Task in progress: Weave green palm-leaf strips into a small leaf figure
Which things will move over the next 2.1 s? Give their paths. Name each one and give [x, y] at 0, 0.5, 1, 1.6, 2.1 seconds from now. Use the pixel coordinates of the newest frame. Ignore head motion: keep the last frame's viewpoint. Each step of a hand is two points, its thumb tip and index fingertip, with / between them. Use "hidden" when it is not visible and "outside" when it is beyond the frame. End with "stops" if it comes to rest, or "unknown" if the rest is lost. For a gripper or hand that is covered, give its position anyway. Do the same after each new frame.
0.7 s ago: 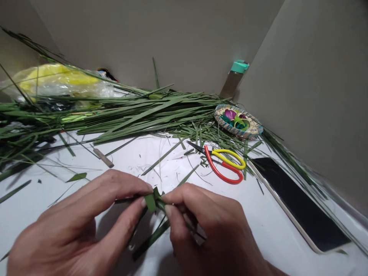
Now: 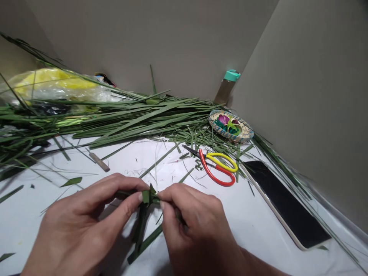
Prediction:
right hand: [172, 202]/[157, 212] [173, 202]/[162, 215] [173, 202]/[159, 217] [173, 206]/[160, 216] [177, 210]/[163, 213]

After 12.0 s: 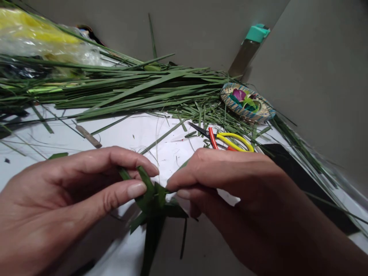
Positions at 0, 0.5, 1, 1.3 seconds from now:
left hand: [138, 175]/[139, 165] [136, 187]/[135, 174] [141, 156]/[145, 149] [141, 178]/[139, 172]
right hand: [180, 188]/[164, 200] [177, 180]/[165, 200] [168, 188]/[154, 207] [165, 188]/[156, 208]

